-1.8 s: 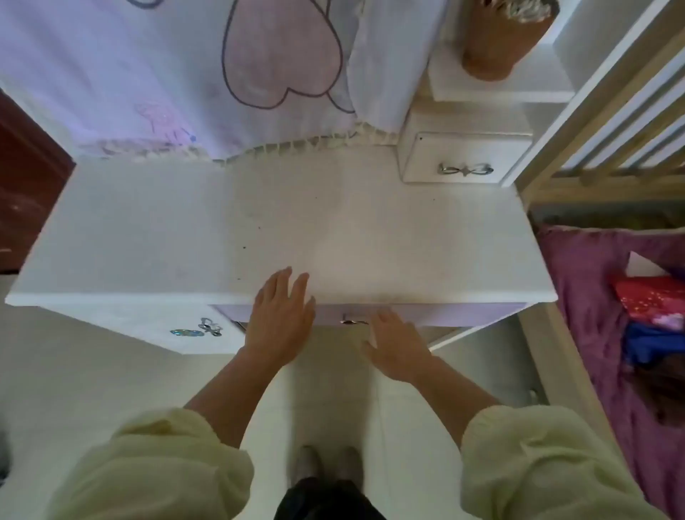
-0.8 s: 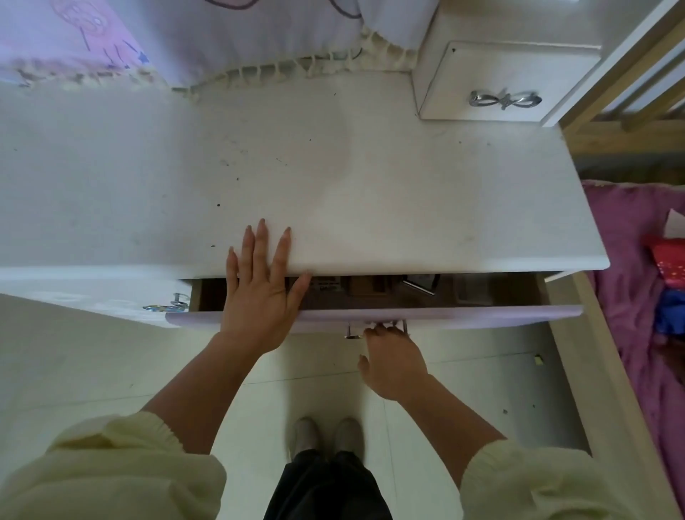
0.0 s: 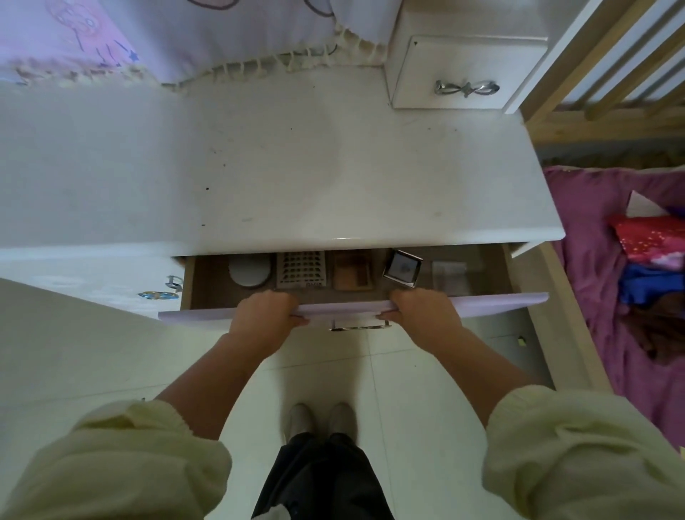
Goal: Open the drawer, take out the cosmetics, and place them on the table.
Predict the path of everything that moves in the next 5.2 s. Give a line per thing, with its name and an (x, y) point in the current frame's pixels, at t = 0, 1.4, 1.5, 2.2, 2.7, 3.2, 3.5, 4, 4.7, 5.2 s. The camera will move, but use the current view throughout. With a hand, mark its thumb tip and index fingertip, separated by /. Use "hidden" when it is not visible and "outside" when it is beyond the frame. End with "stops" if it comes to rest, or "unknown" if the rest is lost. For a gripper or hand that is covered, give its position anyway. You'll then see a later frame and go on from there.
wooden drawer with lilac front: (353, 292) (342, 341) stops
round silver-lidded jar: (249, 269) (255, 303) (258, 302) (241, 312) (157, 214) (37, 114) (9, 91) (6, 85) outside outside
false eyelash tray: (302, 269) (298, 293) (297, 295) (285, 305) (250, 230) (108, 116) (93, 112) (82, 108) stops
left hand: (310, 311)/(297, 309) (269, 314)/(239, 280) (271, 313)/(246, 276) (245, 311)/(239, 302) (153, 198)/(142, 202) (16, 95)/(26, 114) (15, 81)/(7, 81) (26, 86)/outside (95, 146)/(91, 131) (300, 293)/(299, 277)
right hand: (378, 307)/(396, 304) (292, 285)/(335, 259) (286, 281)/(332, 256) (289, 294)/(291, 295) (244, 205)/(252, 220) (112, 110)/(117, 110) (98, 97)/(125, 114) (83, 83)/(118, 96) (144, 133)/(164, 136) (355, 261)/(358, 271)

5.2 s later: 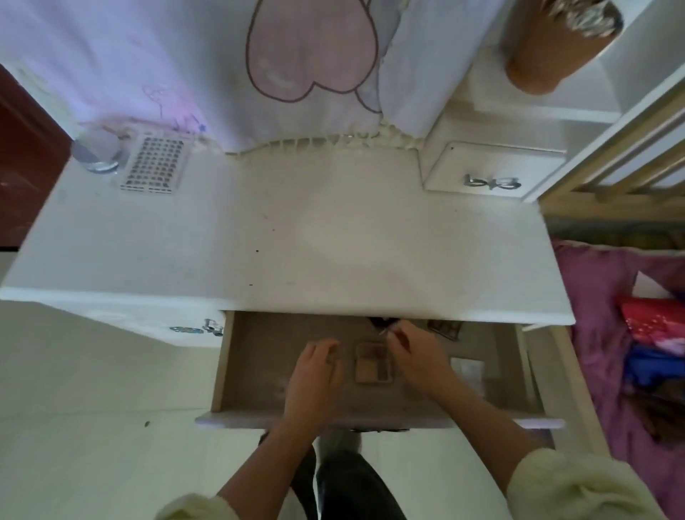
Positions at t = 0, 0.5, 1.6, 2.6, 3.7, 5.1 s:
orange-brown makeup palette: (374, 362) (381, 362) (383, 375) (223, 221) (231, 168) (226, 169)
square silver compact: hidden (424, 364) (412, 376) (286, 228) (272, 168) (271, 170)
left hand: (337, 358)/(336, 341) (382, 374)/(363, 333) (382, 378)/(379, 362) (217, 219)/(220, 219) (242, 178)/(224, 150) (344, 289)/(348, 273)
right hand: (388, 334)/(390, 343) (424, 372)/(441, 347) (416, 378)/(425, 342) (281, 218)/(298, 222) (263, 167)/(287, 166) (376, 292)/(381, 273)

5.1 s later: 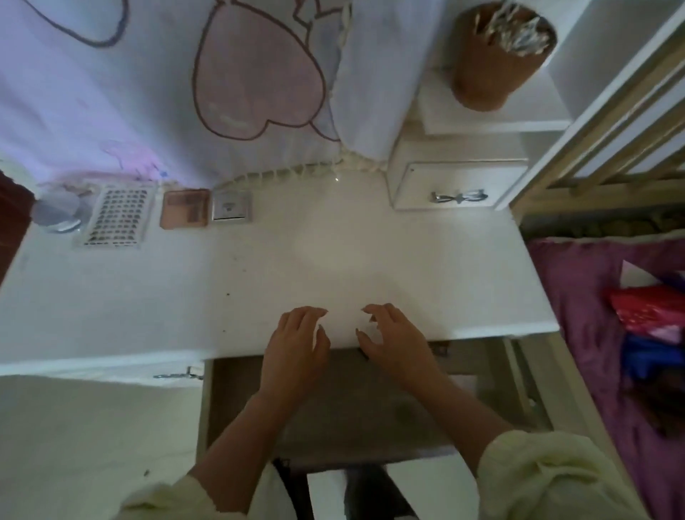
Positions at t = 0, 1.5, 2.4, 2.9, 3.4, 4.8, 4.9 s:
black rectangular makeup case: hidden (391, 373) (401, 405) (362, 340) (296, 237) (289, 211) (289, 211)
small clear pastel eyeshadow palette: (463, 384) (467, 398) (447, 409) (428, 335) (347, 238) (331, 206) (331, 206)
left hand: (323, 332)/(326, 314) (402, 394)/(374, 364) (407, 422)/(394, 406) (371, 348)/(362, 346) (302, 238)/(298, 236) (307, 236)/(290, 211) (319, 257)/(306, 236)
right hand: (357, 331)/(361, 308) (452, 403)/(483, 382) (447, 412)/(446, 410) (415, 331)/(416, 328) (342, 234)/(349, 233) (337, 206)/(348, 194) (344, 221)/(353, 212)

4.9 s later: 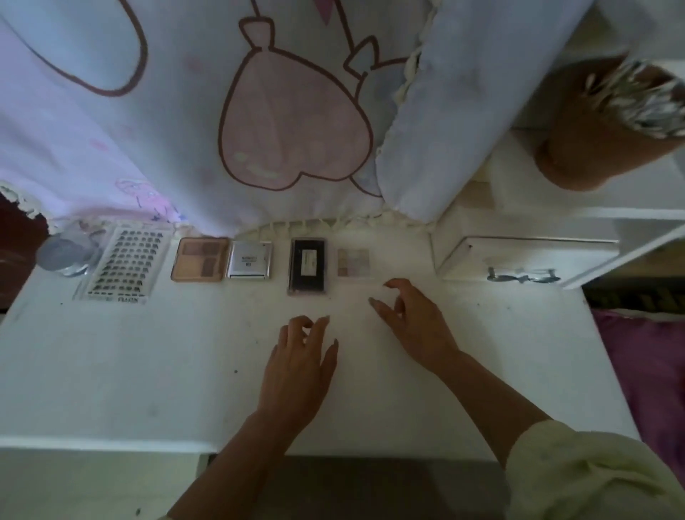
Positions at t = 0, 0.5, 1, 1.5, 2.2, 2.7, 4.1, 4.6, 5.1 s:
brown nine-pan eyeshadow palette: (520, 502) (520, 502) (479, 452) (463, 466) (444, 511) (420, 301) (430, 308) stops
left hand: (338, 342)/(325, 309) outside outside outside (376, 471)/(373, 464) (361, 377)/(350, 344) outside/(365, 488) outside outside
right hand: (373, 296)/(384, 281) (466, 499)/(479, 508) (475, 469)/(491, 428) (462, 490)/(477, 435) (424, 490)/(441, 485) (416, 301)/(419, 293) (450, 510)/(441, 478) outside outside

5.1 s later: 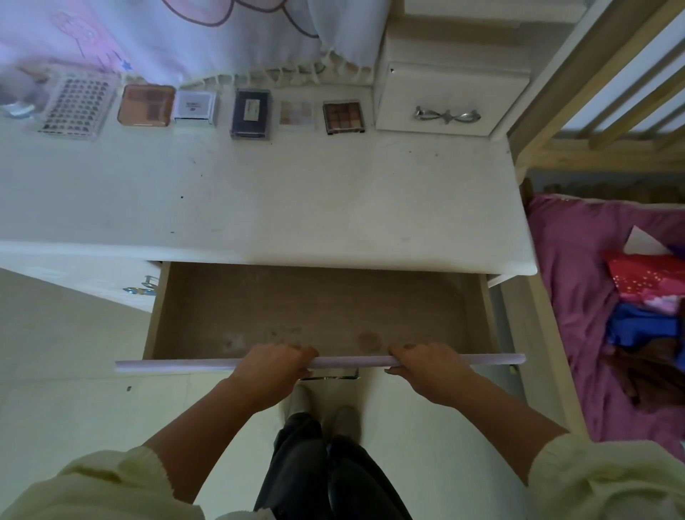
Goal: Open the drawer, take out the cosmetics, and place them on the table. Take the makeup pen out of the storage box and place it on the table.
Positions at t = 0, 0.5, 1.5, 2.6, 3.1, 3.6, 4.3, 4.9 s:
wooden drawer with lilac front: (323, 319) (318, 301) (322, 281) (341, 283) (229, 286) (229, 286) hidden hidden
left hand: (313, 362)/(321, 351) (301, 326)/(312, 315) (308, 278)/(294, 234) (310, 280)/(311, 234) (224, 333)/(215, 303) outside unknown
right hand: (385, 360)/(386, 349) (381, 325)/(383, 318) (387, 283)/(390, 237) (369, 285)/(386, 236) (283, 309)/(281, 274) outside unknown

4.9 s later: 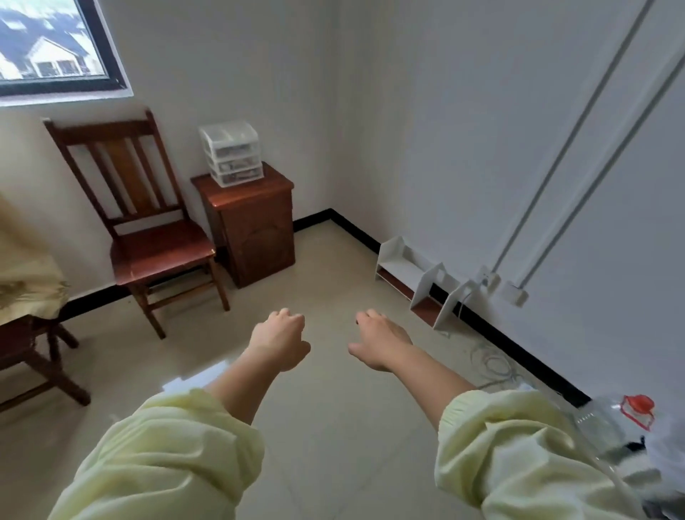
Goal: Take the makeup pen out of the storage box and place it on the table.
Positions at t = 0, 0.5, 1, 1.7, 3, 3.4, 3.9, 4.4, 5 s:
left hand: (304, 339)/(299, 325) (251, 217)/(249, 214) (237, 165)/(235, 163) (218, 140)/(217, 138) (217, 142)/(216, 143) (218, 144)/(219, 142) (228, 154)/(229, 158) (231, 152)/(229, 159) (230, 155)/(224, 147)
right hand: (350, 339)/(358, 319) (285, 215)/(292, 211) (262, 165)/(266, 164) (237, 149)/(240, 152) (234, 154)/(231, 153) (241, 150)/(239, 154) (250, 153)/(249, 156) (257, 154)/(260, 158) (243, 155)/(241, 153)

